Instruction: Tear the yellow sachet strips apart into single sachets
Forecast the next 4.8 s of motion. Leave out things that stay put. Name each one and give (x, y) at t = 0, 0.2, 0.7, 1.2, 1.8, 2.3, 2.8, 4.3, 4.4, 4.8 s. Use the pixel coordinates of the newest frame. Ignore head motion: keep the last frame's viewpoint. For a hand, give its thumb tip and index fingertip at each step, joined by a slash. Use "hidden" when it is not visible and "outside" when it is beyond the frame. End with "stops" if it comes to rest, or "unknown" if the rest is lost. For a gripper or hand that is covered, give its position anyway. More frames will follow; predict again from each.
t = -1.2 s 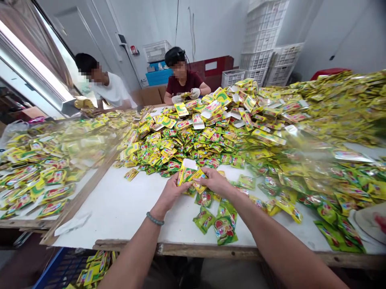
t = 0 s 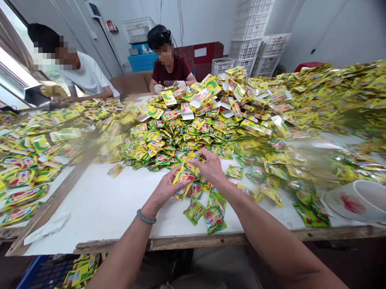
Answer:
yellow printed carton: (183, 180) (181, 179) (179, 181) (178, 181) (174, 180) (176, 184) (173, 183) hidden hidden hidden
small yellow sachet: hidden hidden hidden hidden hidden hidden hidden (198, 164) (197, 163) (191, 166)
small yellow sachet: hidden hidden hidden hidden hidden hidden hidden (174, 168) (174, 169) (182, 171)
left hand: (190, 181)/(188, 167) (188, 179)/(186, 166) (188, 182)/(187, 169) (187, 180)/(185, 172) (177, 172)/(172, 164) (180, 174)/(172, 166) (173, 171)/(172, 165) (175, 166)/(169, 168) (175, 166)/(169, 167) (183, 167)/(180, 165)
right hand: (190, 158)/(197, 160) (187, 163)/(192, 163) (186, 169)/(188, 170) (181, 173)/(185, 179) (179, 169)/(178, 172) (179, 171)/(181, 172) (180, 172)/(175, 171) (197, 162)/(198, 160) (193, 161)/(196, 160) (187, 166)/(189, 166)

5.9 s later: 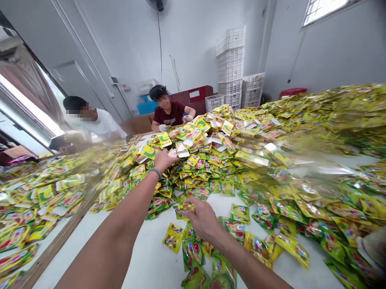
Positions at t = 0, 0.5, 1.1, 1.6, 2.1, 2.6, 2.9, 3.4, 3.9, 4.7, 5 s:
yellow printed carton: (181, 150) (166, 205) (173, 220) (174, 230) (174, 224) (173, 218) (174, 223) (175, 230) (176, 233) (117, 258) hidden
small yellow sachet: (185, 210) (184, 213) (193, 202) (184, 210) hidden hidden hidden hidden hidden hidden hidden
left hand: (178, 158)/(169, 153) (173, 215)/(167, 200) (175, 220)/(171, 214) (183, 226)/(180, 211) (179, 221)/(176, 209) (175, 215)/(168, 200) (180, 222)/(173, 208) (181, 223)/(171, 208) (180, 223)/(177, 204) (129, 241)/(126, 230) outside
right hand: (187, 211)/(182, 206) (182, 213)/(180, 210) (189, 205)/(189, 201) (184, 205)/(185, 203) (179, 210)/(180, 214) (178, 211)/(177, 204) (181, 212)/(180, 211) (176, 215)/(178, 212) (180, 216)/(179, 216) (183, 213)/(183, 210) (187, 221)/(186, 223)

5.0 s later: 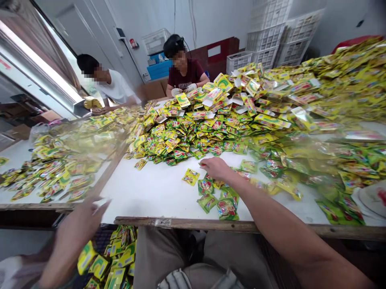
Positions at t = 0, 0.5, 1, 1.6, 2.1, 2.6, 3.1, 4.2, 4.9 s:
small yellow sachet: (191, 177) (194, 172) (197, 168) (194, 167) (199, 159) (200, 155) (198, 154) hidden hidden
small green sachet: hidden (203, 159) (202, 162) (198, 165) (202, 156) (207, 158) (204, 154) (199, 160) hidden
yellow printed carton: hidden hidden hidden hidden hidden (167, 113) (184, 154) (192, 171) (190, 169)
left hand: (110, 201)/(103, 206) (194, 171)/(188, 170) (196, 166)/(194, 163) (197, 164)/(192, 161) (202, 155)/(198, 151) (171, 116)/(173, 112) (185, 149)/(185, 149) (197, 166)/(197, 160) (193, 159)/(191, 155)
right hand: (202, 167)/(201, 170) (201, 159)/(199, 156) (199, 163)/(199, 161) (195, 165)/(198, 166) (197, 157)/(195, 160) (201, 155)/(199, 156) (201, 153)/(200, 153) (197, 159)/(197, 157) (194, 161)/(193, 155)

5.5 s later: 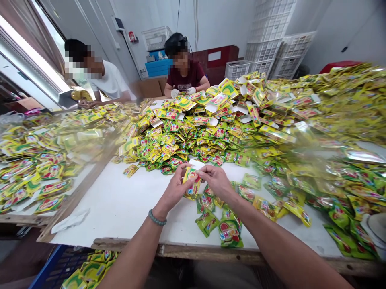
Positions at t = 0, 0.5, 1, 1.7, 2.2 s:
yellow printed carton: (192, 180) (190, 186) (190, 186) (178, 194) hidden
left hand: (196, 176)/(192, 167) (195, 176)/(184, 167) (193, 175)/(189, 167) (185, 181)/(186, 177) unknown
right hand: (196, 172)/(198, 177) (195, 173)/(194, 176) (197, 173)/(194, 175) (199, 177)/(198, 177) (206, 182)/(202, 170)

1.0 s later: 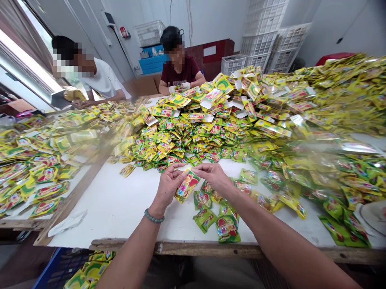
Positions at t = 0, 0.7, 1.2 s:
yellow printed carton: (186, 184) (174, 193) hidden
left hand: (189, 173)/(185, 165) (180, 180)/(182, 176) unknown
right hand: (193, 170)/(190, 173) (195, 175)/(195, 175) (203, 180)/(199, 168)

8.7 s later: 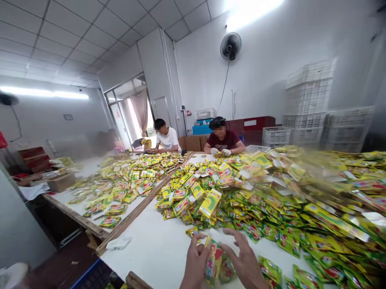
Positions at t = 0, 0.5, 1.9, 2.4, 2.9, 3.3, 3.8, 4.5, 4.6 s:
yellow printed carton: (213, 257) (216, 261) (217, 262) (209, 254) (133, 278) hidden hidden hidden hidden
small yellow sachet: (192, 232) (192, 232) (192, 232) (192, 232) (192, 232) (192, 232) (218, 245) (207, 243) (205, 243)
left hand: (213, 241)/(211, 240) (220, 247)/(216, 244) (217, 244)/(216, 242) (208, 238)/(207, 236) (153, 264)/(147, 263) (186, 227)/(177, 236) (219, 244)/(210, 235) (211, 237)/(206, 238) (209, 235)/(205, 238)
right hand: (221, 243)/(219, 235) (220, 244)/(223, 252) (223, 241)/(221, 242) (214, 247)/(209, 233) (223, 243)/(223, 237) (219, 270)/(217, 248) (218, 243)/(219, 246) (222, 260)/(226, 251) (223, 267)/(226, 259)

